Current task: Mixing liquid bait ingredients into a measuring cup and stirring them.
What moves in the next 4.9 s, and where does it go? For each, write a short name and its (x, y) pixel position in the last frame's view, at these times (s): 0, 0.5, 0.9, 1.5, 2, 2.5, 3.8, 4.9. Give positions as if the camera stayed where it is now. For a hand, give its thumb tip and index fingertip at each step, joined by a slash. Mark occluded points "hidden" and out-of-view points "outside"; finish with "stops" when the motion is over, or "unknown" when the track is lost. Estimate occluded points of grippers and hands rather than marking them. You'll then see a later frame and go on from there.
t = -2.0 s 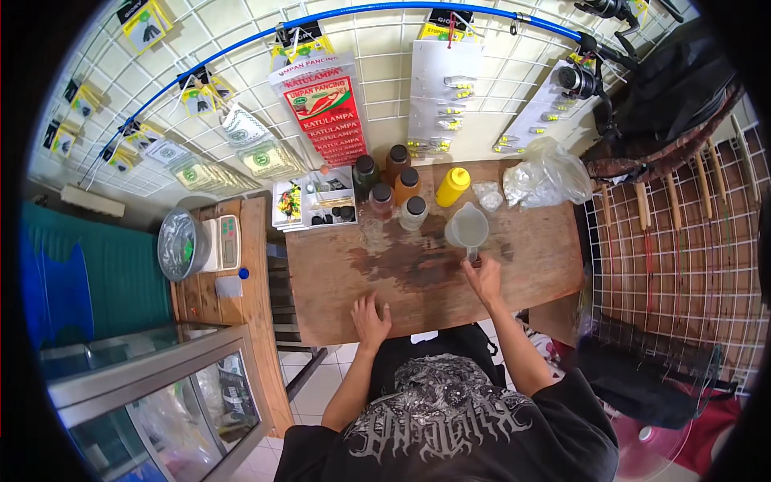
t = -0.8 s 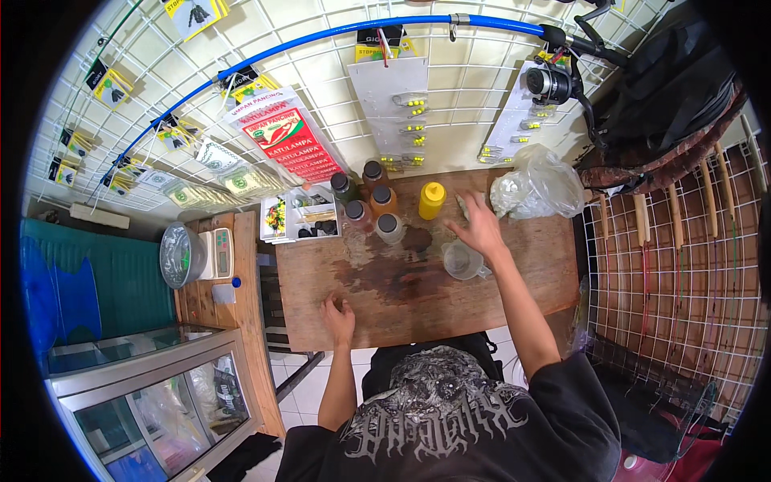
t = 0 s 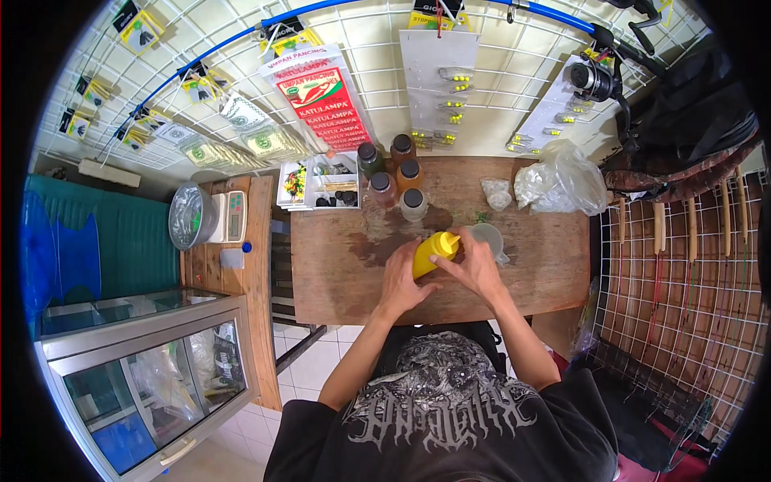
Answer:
yellow squeeze bottle: (434, 253) (414, 280) (405, 275) (404, 272) (404, 268) (387, 251) (362, 249) (362, 249)
left hand: (435, 281)/(416, 241) (416, 299)/(412, 272) (404, 295)/(401, 266) (404, 290)/(402, 259) (409, 279)/(406, 250) (398, 266)/(388, 239) (326, 176)/(320, 178) (473, 251)/(474, 262)
right hand: (435, 256)/(452, 236) (423, 284)/(423, 260) (421, 285)/(424, 256) (429, 281)/(417, 265) (419, 282)/(410, 262) (399, 271)/(383, 242) (502, 279)/(510, 253) (490, 274)/(497, 257)

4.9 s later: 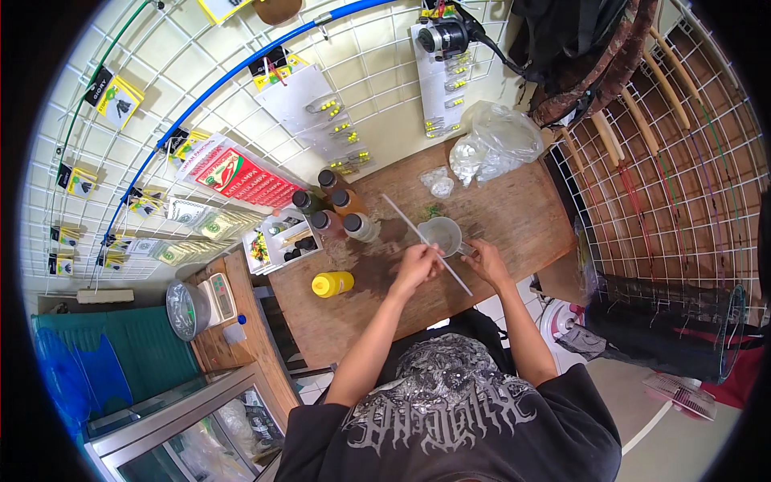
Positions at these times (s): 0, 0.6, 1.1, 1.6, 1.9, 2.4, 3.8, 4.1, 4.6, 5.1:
clear plastic measuring cup: (442, 236) (442, 232) (422, 240) (400, 242) (375, 235) stops
thin white stirring stick: (426, 243) (439, 236) (408, 230) stops
bottle of pinkish liquid: (329, 225) (329, 225) (329, 225) (329, 225) (329, 225) (329, 225) (314, 231) stops
left hand: (433, 244)/(440, 255) (446, 239)/(448, 251) (422, 254)/(424, 264) (377, 303)/(379, 307) (364, 316)/(345, 314) (387, 324)/(337, 307) (323, 232)/(311, 217) (320, 232)/(308, 216) stops
right hand: (464, 258)/(464, 240) (467, 257)/(466, 239) (442, 259)/(455, 215) (439, 254)/(446, 207) (442, 254)/(449, 207) (349, 191)/(350, 172) (348, 210)/(345, 191) (346, 211)/(343, 190) (344, 214)/(341, 195) (339, 216)/(337, 199)

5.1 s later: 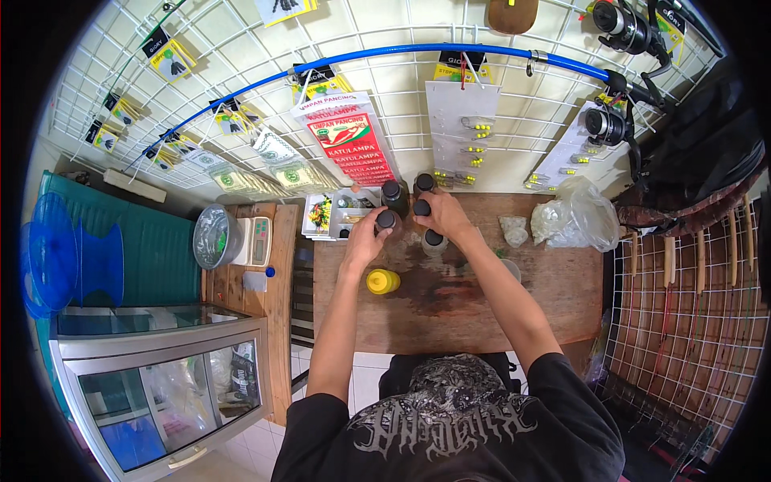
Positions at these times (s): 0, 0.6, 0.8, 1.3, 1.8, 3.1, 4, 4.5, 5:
yellow squeeze bottle: (383, 281) (383, 281) (383, 281) (383, 281) (372, 270) (362, 266) stops
bottle of brown liquid: (424, 189) (424, 189) (424, 189) (424, 189) (424, 189) (435, 193) (427, 189) (423, 190) (449, 203)
black bottle cap: (424, 182) (424, 182) (424, 182) (424, 182) (424, 182) (437, 184) (427, 181) (423, 182) (450, 196)
bottle of clear liquid: (434, 242) (434, 242) (434, 246) (409, 250) (401, 251) stops
left hand: (389, 232)/(385, 208) (384, 236)/(374, 211) (381, 244)/(369, 223) (387, 272)/(375, 249) (379, 281)/(364, 258) (372, 314)/(345, 296) (375, 320)/(349, 301) (376, 326)/(351, 307) (385, 330)/(372, 325)
right hand: (416, 220)/(421, 203) (425, 237)/(438, 212) (428, 251)/(439, 231) (405, 253)/(413, 237) (394, 254)/(403, 237) (434, 194)/(438, 175) (415, 226)/(415, 207) (426, 187)/(425, 170) (441, 203)/(454, 186)

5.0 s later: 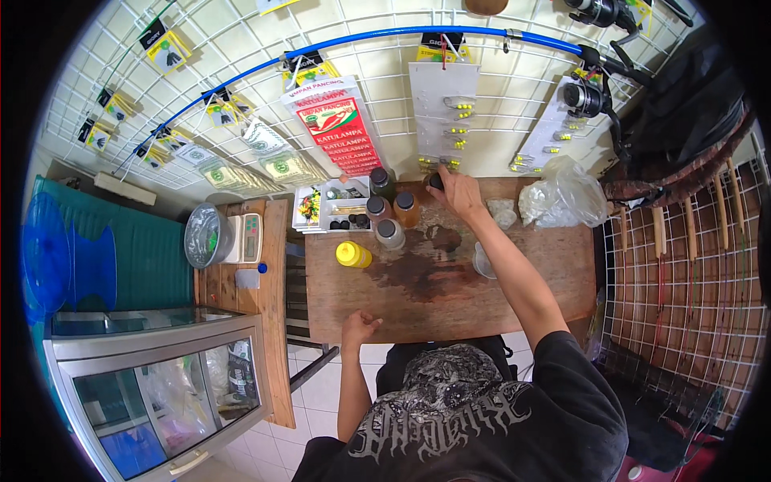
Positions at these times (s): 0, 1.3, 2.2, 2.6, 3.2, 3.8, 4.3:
bottle of brown liquid: (436, 188) (454, 280) (439, 271) (447, 269) (457, 280) (453, 263) (453, 258)
black bottle cap: (436, 181) (466, 272) (443, 263) (454, 263) (484, 279) (487, 263) (498, 263)
left hand: (380, 321)/(367, 317) (457, 302)/(456, 264) (450, 286)/(437, 256) (456, 285)/(446, 254) (458, 297)/(457, 265) (453, 279)/(449, 248) (460, 276)/(454, 245)
right hand: (428, 188)/(440, 171) (470, 289)/(463, 263) (501, 266)/(504, 265) (490, 265)/(501, 254) (483, 293)/(484, 270) (482, 275)/(489, 252) (490, 275)/(500, 253)

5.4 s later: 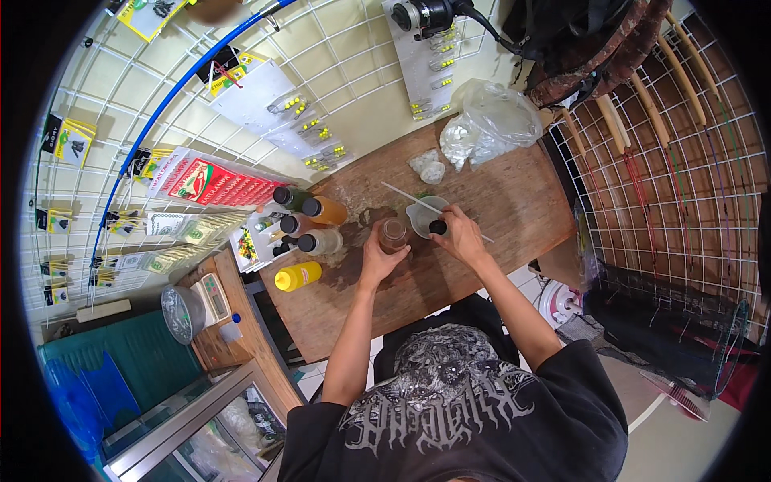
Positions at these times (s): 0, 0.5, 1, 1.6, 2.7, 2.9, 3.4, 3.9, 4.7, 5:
bottle of brown liquid: (392, 235) (396, 233) (404, 230) (406, 229) (403, 225) (401, 225) (409, 228) (409, 230) (408, 224) (402, 224)
black bottle cap: (438, 227) (434, 223) (438, 221) (442, 221) (450, 216) (450, 214) (434, 216) (433, 220) (430, 213) (423, 220)
left hand: (410, 249)/(391, 223) (406, 248)/(391, 219) (395, 250)/(388, 218) (393, 251)/(388, 218) (401, 251)/(391, 214) (402, 249)/(389, 213) (406, 252)/(395, 214) (403, 254)/(395, 213) (408, 245)/(396, 208) (402, 239)/(391, 208)
right hand: (434, 237)/(442, 219) (430, 237)/(433, 214) (428, 234)/(430, 211) (437, 234)/(433, 214) (440, 232)/(444, 209) (441, 229)/(444, 204) (433, 230)/(421, 202) (434, 233)/(419, 212) (411, 216)/(432, 208) (418, 218)/(436, 212)

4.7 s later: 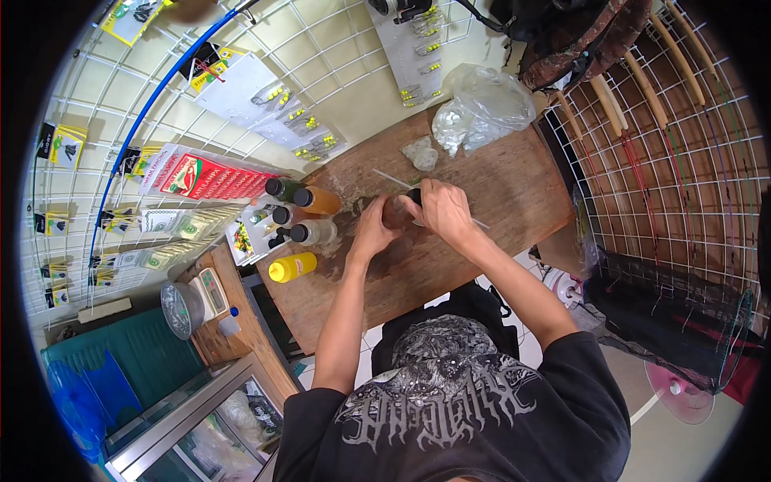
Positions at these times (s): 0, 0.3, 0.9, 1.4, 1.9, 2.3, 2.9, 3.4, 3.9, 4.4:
clear plastic measuring cup: (422, 203) (422, 203) (422, 203) (422, 203) (422, 203) (422, 203) (422, 203) (425, 205) (439, 210) (421, 254)
thin white stirring stick: (410, 188) (410, 188) (416, 188) (424, 184) (448, 188) (450, 211) (441, 214) (456, 194) (466, 181) (443, 244)
bottle of brown liquid: (399, 211) (393, 211) (353, 189) (341, 171) stops
black bottle cap: (414, 196) (409, 204) (341, 181) (331, 163) stops
left hand: (403, 233)/(389, 196) (396, 227)/(384, 195) (374, 194)/(350, 183) (362, 175)/(330, 169) (372, 199)/(345, 196) (366, 243)/(355, 236) (392, 252)/(381, 239) (436, 230)/(408, 195) (450, 233)/(417, 210) (444, 252)/(408, 230)
right hand: (403, 202)/(425, 195) (410, 204)/(429, 198) (453, 212)/(460, 207) (463, 208)/(462, 206) (488, 218)/(488, 214) (485, 231)/(486, 212) (467, 214)/(465, 206) (459, 196)/(461, 193) (462, 192)/(466, 193) (440, 230)/(449, 228)

